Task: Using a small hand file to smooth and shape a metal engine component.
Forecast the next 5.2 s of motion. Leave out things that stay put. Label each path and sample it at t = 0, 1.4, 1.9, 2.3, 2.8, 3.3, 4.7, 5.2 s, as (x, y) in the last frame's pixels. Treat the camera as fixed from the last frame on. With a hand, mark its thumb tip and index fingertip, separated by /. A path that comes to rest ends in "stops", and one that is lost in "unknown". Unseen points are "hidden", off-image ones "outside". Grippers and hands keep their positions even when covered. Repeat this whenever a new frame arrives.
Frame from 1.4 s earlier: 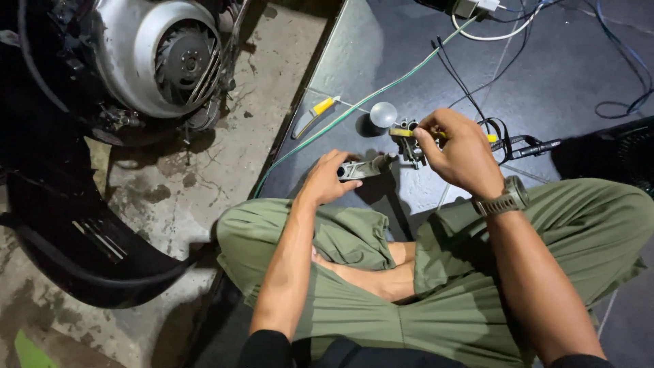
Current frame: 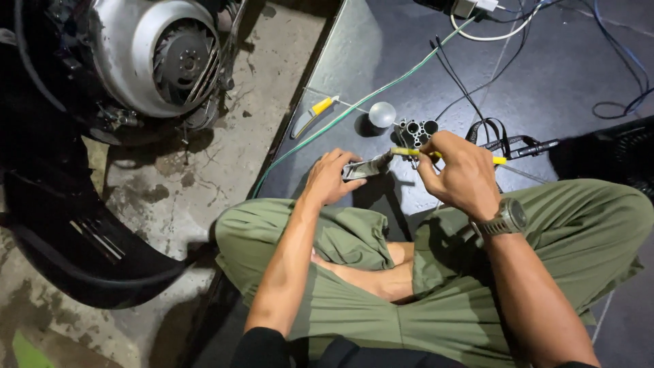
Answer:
small yellow-handled file: (446, 155) (438, 157) (452, 146) (439, 149) (444, 141) stops
right hand: (426, 156)/(428, 155) (417, 165)/(422, 166) (427, 152)/(430, 153) (413, 159)/(415, 160) (418, 152)/(418, 151) stops

